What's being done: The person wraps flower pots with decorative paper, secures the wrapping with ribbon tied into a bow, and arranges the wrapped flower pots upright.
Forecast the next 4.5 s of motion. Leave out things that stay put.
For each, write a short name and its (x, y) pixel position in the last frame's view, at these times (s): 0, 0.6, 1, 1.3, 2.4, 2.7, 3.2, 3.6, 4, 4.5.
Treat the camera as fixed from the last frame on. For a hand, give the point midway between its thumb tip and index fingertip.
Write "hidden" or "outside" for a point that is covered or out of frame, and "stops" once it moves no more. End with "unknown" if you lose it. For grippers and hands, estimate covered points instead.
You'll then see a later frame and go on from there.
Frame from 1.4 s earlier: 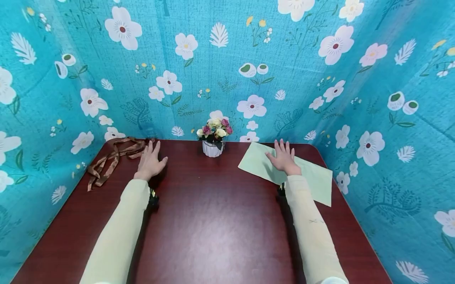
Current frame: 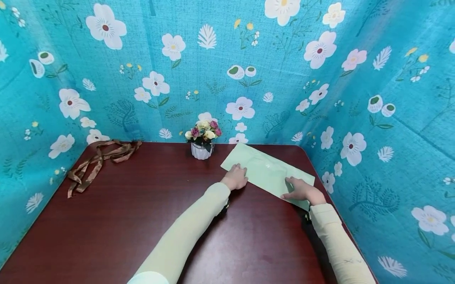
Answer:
green and cream wrapping paper: (269, 174) (258, 178) (250, 185) (242, 193) (202, 208) (199, 209) stops
left hand: (251, 174) (242, 176) (233, 181) (225, 186) (193, 189) (192, 189) (193, 187) (190, 180) (190, 183) (191, 187)
right hand: (288, 188) (275, 199) (266, 214) (257, 223) (207, 256) (203, 260) (202, 255) (178, 254) (178, 258) (176, 250)

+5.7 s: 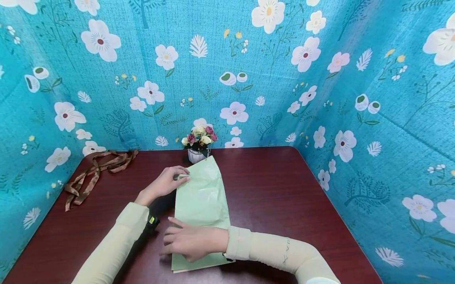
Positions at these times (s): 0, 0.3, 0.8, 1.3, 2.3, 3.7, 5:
green and cream wrapping paper: (202, 213) (200, 213) (203, 212) (205, 214) (197, 209) (210, 210) (217, 215)
left hand: (193, 178) (193, 178) (187, 174) (192, 187) (190, 176) (221, 182) (198, 210)
right hand: (176, 254) (181, 253) (184, 249) (186, 252) (193, 242) (230, 222) (241, 210)

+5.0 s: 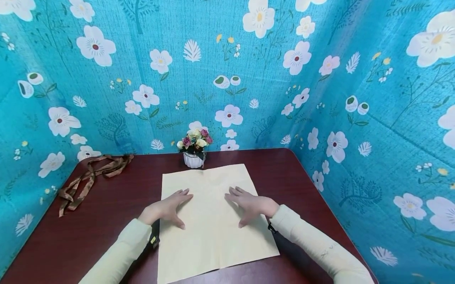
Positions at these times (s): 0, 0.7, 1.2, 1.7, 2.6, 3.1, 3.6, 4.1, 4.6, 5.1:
left hand: (193, 212) (187, 210) (186, 208) (184, 212) (183, 243) (184, 249) stops
right hand: (236, 212) (234, 212) (232, 211) (232, 210) (222, 180) (213, 162) (202, 159) (200, 156) stops

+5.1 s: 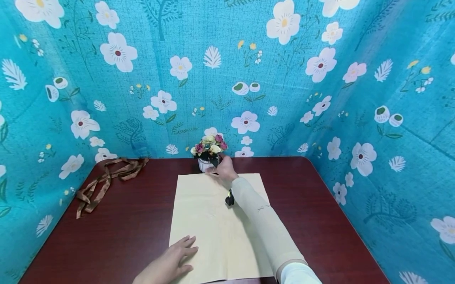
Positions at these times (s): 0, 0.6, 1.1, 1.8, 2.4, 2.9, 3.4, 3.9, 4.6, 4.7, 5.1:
white flower pot with roses: (209, 154) (211, 152) (212, 154) (204, 166) (198, 179) (196, 187) (193, 196) (193, 199) (196, 200) stops
right hand: (214, 160) (215, 159) (221, 162) (216, 173) (213, 185) (212, 193) (210, 200) (210, 203) (213, 204) stops

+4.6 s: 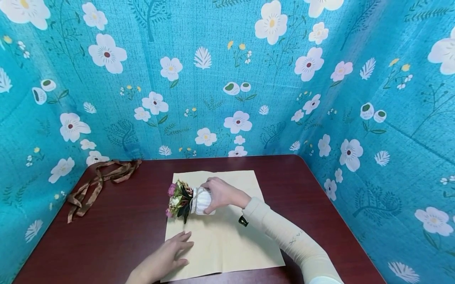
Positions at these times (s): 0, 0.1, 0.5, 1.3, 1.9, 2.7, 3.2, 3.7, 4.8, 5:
left hand: (195, 254) (195, 255) (195, 255) (195, 255) (195, 256) (195, 256) (197, 255) (235, 257) (262, 256) (264, 258)
right hand: (207, 204) (207, 204) (207, 205) (206, 204) (205, 202) (205, 201) (210, 197) (239, 183) (251, 183) (251, 182)

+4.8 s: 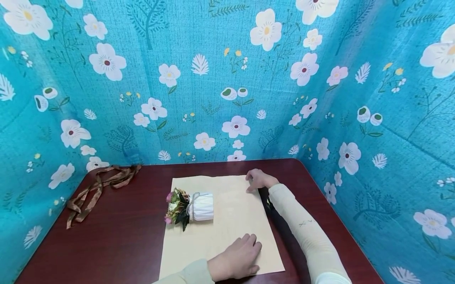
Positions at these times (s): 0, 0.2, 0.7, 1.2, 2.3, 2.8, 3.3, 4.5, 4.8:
left hand: (261, 260) (262, 262) (260, 262) (261, 257) (270, 270) (268, 267) (273, 270) (271, 260) (257, 253)
right hand: (250, 186) (250, 186) (250, 186) (249, 186) (253, 169) (253, 168) (253, 167) (252, 165) (248, 161)

